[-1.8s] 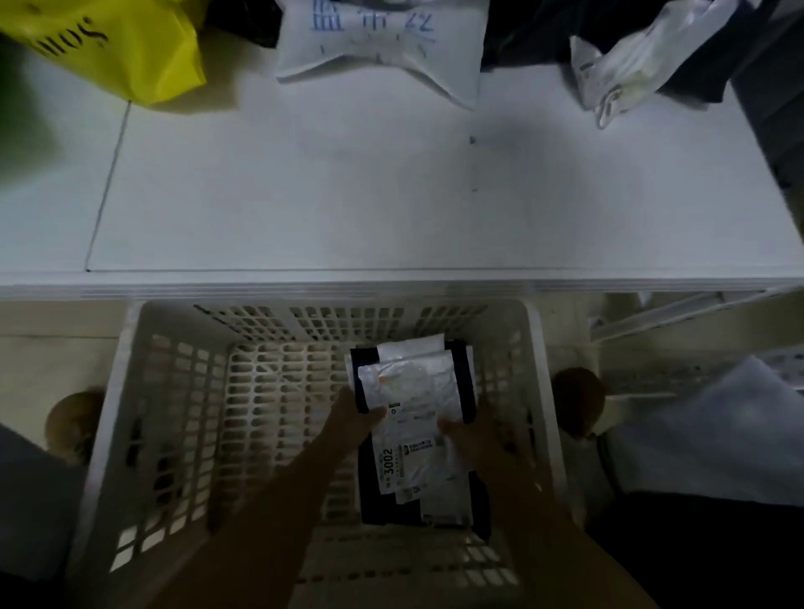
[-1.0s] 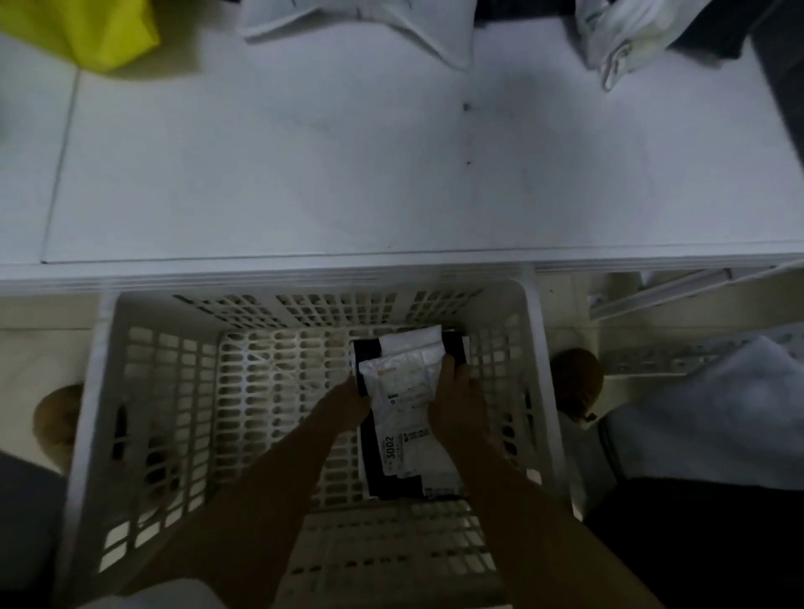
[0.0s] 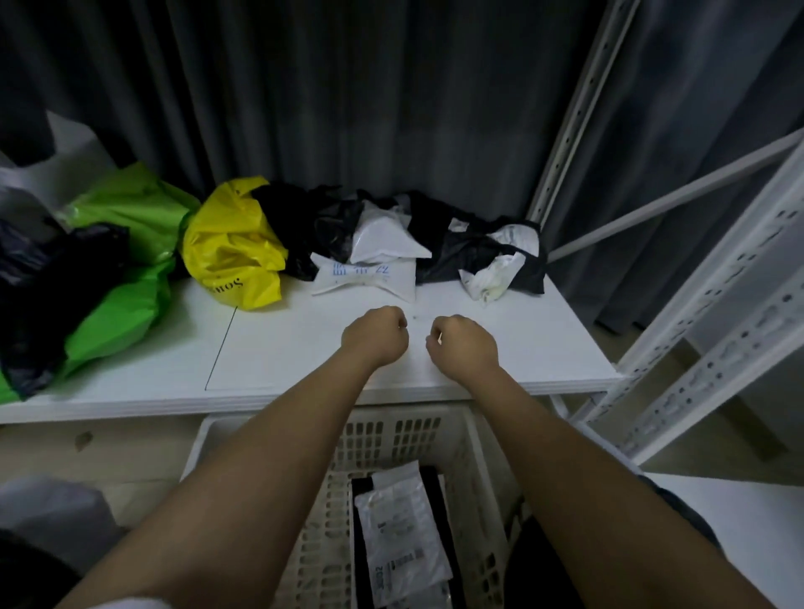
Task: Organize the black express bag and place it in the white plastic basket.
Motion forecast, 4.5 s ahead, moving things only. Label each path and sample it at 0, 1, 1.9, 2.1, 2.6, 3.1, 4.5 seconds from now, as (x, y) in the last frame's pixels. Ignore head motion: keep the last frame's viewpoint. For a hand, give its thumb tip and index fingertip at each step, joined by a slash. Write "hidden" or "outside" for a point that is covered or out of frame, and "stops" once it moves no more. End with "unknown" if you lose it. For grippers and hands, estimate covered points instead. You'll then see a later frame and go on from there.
small white express bag with barcode label: (492, 276) (483, 280) (334, 335) (336, 332) (328, 320) (342, 324) (328, 321)
left hand: (397, 323)/(402, 319) (448, 276)/(452, 271) (322, 344)/(318, 323) (311, 341)/(308, 322) (306, 329)/(292, 299) (305, 310)/(304, 315) (318, 338)/(321, 313)
right hand: (434, 330)/(438, 336) (492, 292)/(493, 269) (328, 335)/(345, 290) (342, 339)/(358, 300) (358, 322)/(354, 313) (376, 324)/(373, 308) (318, 327)/(330, 300)

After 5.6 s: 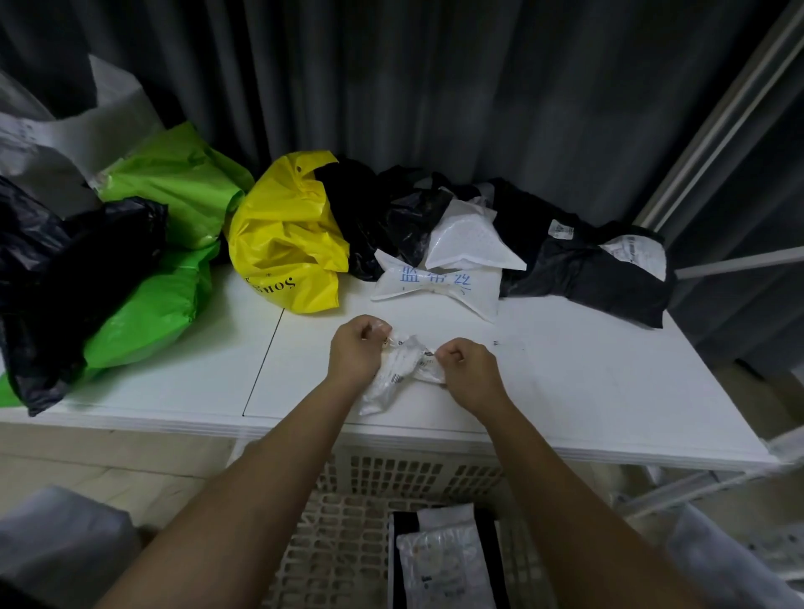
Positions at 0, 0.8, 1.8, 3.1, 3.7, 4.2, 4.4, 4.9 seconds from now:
small white express bag with barcode label: (400, 368) (420, 362) (414, 370) stops
left hand: (381, 328)/(388, 335) (410, 340)/(417, 343) (402, 362)/(402, 336) (407, 367)/(396, 328) (416, 367)/(405, 334) (416, 367)/(409, 333) (415, 369)/(412, 336) (415, 371)/(410, 343)
right hand: (443, 351)/(436, 358) (445, 349)/(438, 352) (448, 365)/(459, 329) (414, 364)/(417, 330) (419, 367)/(416, 332) stops

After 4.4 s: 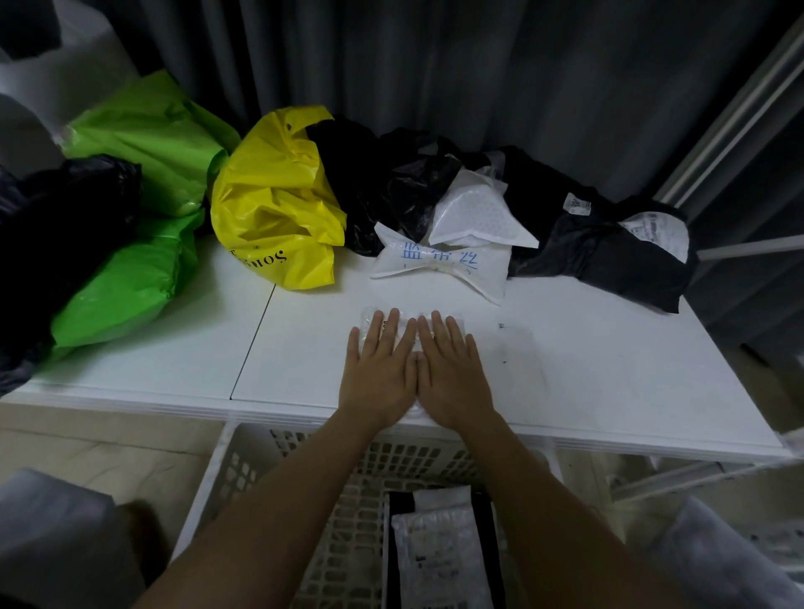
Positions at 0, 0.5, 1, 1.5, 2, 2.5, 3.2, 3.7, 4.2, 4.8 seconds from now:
small white express bag with barcode label: (416, 359) (415, 359) (415, 359) (421, 364) (436, 450) (439, 548) (449, 532) (457, 537) stops
left hand: (416, 353)/(412, 317) (415, 355)/(410, 324) (415, 358)/(411, 318) (414, 370)/(406, 331) (398, 441)/(369, 392) (405, 542)/(396, 543) (424, 522)/(425, 511) (436, 427)/(431, 427) (412, 296)/(412, 275) (401, 291)/(406, 271)
right hand: (419, 355)/(423, 314) (418, 355)/(422, 315) (416, 353)/(421, 317) (424, 369)/(460, 336) (471, 465)/(509, 409) (484, 560)/(492, 519) (483, 531)/(483, 495) (471, 441)/(478, 439) (470, 309)/(476, 286) (484, 292)/(481, 280)

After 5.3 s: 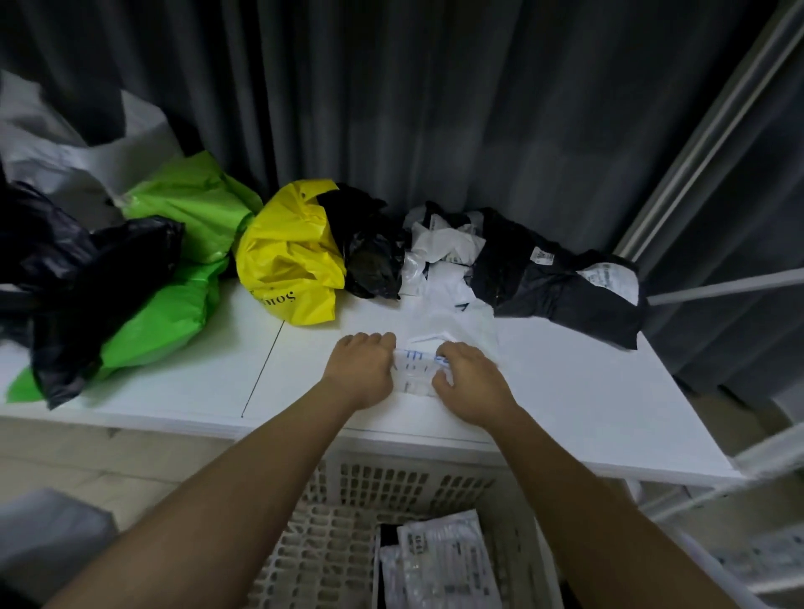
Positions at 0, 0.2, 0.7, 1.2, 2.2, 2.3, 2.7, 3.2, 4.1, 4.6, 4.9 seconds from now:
white express bag with blue characters: (418, 370) (408, 385) (408, 397) (402, 403) (398, 407) (398, 407) (396, 408) (397, 408) (396, 409) (402, 408) (404, 409)
left hand: (383, 361)/(384, 346) (379, 382)/(387, 355) (385, 413)/(382, 388) (395, 417)/(393, 367) (400, 393)/(394, 355) (398, 396)/(395, 358) (395, 399)/(393, 364) (393, 401)/(393, 363) (395, 400)/(394, 363) (396, 410)/(395, 372) (403, 413)/(394, 373)
right hand: (438, 372)/(438, 361) (415, 388)/(422, 355) (415, 412)/(425, 371) (403, 420)/(419, 375) (407, 398)/(410, 366) (407, 399)/(410, 367) (404, 399)/(409, 374) (402, 401)/(408, 378) (400, 400)/(406, 369) (411, 407)/(415, 383) (416, 412)/(422, 390)

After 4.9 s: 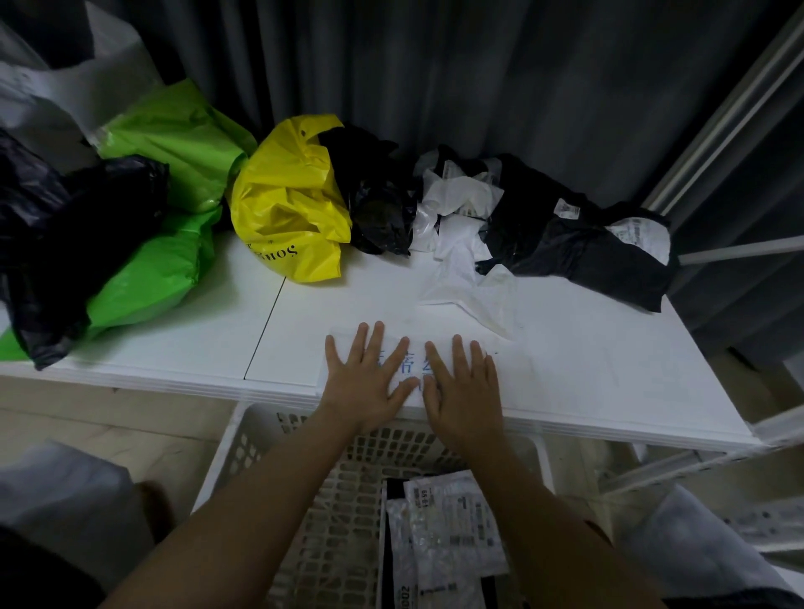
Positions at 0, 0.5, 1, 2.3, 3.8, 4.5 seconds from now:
white express bag with blue characters: (416, 370) (408, 372) (409, 371) (468, 526) (449, 564) (449, 564)
white padded express bag: (471, 291) (471, 291) (471, 291) (471, 291) (461, 291) (441, 332)
left hand: (416, 376)/(406, 333) (381, 429)/(381, 365) (391, 409)/(392, 347) (442, 506)/(425, 518) (430, 315)/(431, 301) (401, 326)/(410, 275)
right hand: (428, 374)/(434, 351) (423, 376)/(430, 351) (416, 411)/(428, 360) (502, 526)/(493, 524) (472, 320)/(493, 270) (457, 318)/(443, 319)

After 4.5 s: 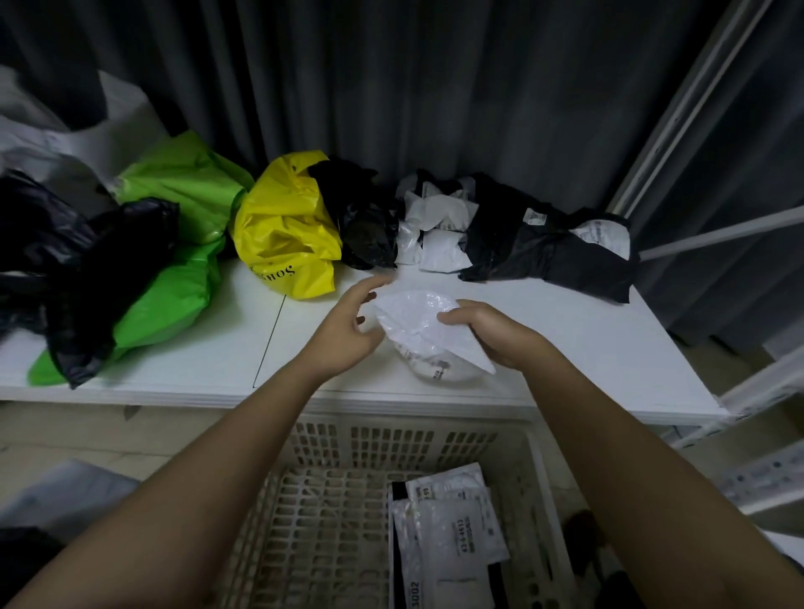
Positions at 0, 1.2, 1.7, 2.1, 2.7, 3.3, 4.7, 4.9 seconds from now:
white padded express bag: (427, 331) (406, 331) (405, 337) (410, 346) stops
left hand: (389, 326)/(393, 281) (352, 307)/(356, 319) (423, 340)/(411, 335) (422, 345)/(416, 315) (403, 336)/(401, 314) (406, 349)/(406, 321) (402, 341)/(399, 315) (404, 339)/(402, 310)
right hand: (438, 316)/(426, 318) (427, 334)/(433, 326) (417, 341)/(422, 332) (430, 363)/(431, 339) (414, 337)/(415, 312) (417, 336)/(416, 307) (412, 342)/(409, 315) (413, 341)/(409, 313)

